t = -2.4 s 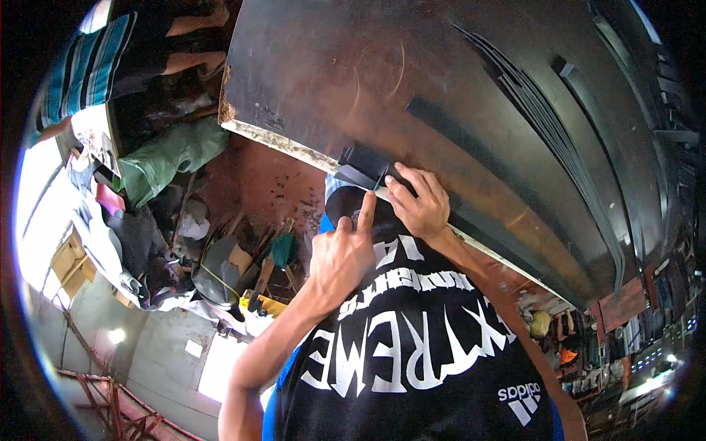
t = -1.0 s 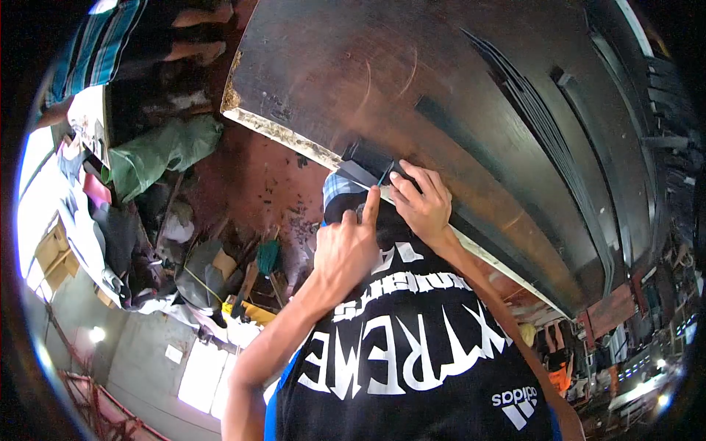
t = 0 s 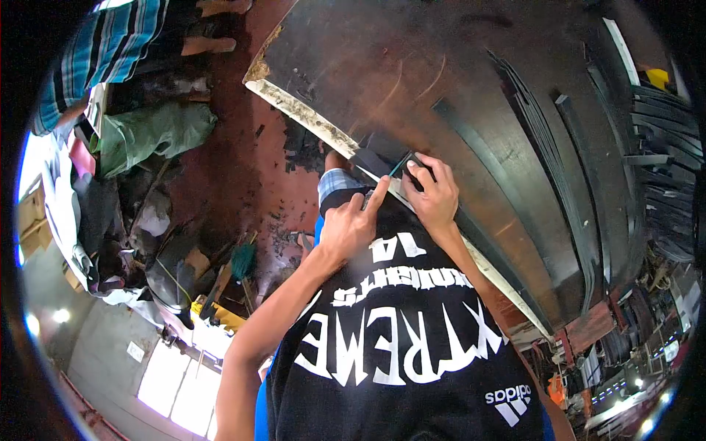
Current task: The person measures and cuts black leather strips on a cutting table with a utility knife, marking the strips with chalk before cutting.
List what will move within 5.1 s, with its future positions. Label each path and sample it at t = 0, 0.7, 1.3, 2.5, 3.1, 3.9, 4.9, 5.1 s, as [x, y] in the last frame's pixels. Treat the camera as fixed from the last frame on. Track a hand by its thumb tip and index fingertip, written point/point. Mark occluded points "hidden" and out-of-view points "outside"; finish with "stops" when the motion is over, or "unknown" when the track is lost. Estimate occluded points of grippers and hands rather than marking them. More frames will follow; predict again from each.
teal utility knife: [395, 170] [395, 172] [397, 168] [358, 159] [358, 179] [397, 170] [405, 159] [401, 162]
black leather strip end pieces: [377, 155] [377, 155] [377, 155] [369, 167] hidden hidden hidden hidden
left hand: [366, 216]/[384, 176] [371, 225]/[381, 178] [374, 220]/[384, 173] [331, 184]/[357, 162] [331, 196]/[355, 174] [376, 206]/[390, 173] [387, 216]/[396, 163] [376, 208]/[391, 167]

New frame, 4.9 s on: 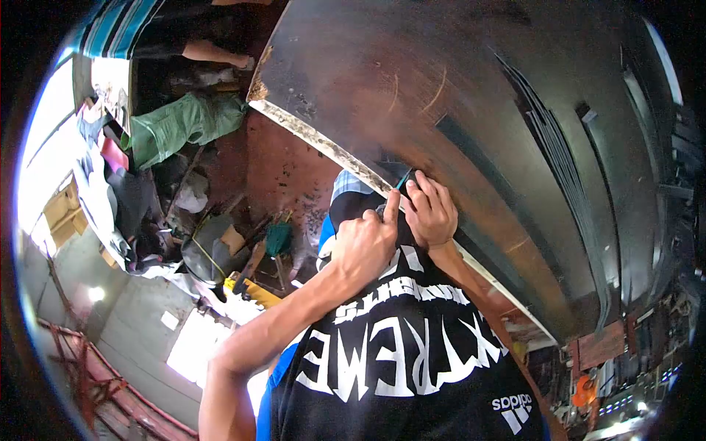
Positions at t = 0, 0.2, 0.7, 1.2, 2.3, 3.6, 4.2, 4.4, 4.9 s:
teal utility knife: [403, 181] [399, 184] [396, 188] [393, 195] [390, 194] [358, 190] [385, 198] [388, 195] [396, 187]
left hand: [381, 237]/[391, 187] [375, 225]/[387, 190] [374, 224]/[381, 197] [369, 233]/[382, 202] [368, 239]/[376, 199] [333, 208]/[354, 190] [367, 226]/[375, 203] [371, 224]/[380, 199] [377, 230]/[386, 191]

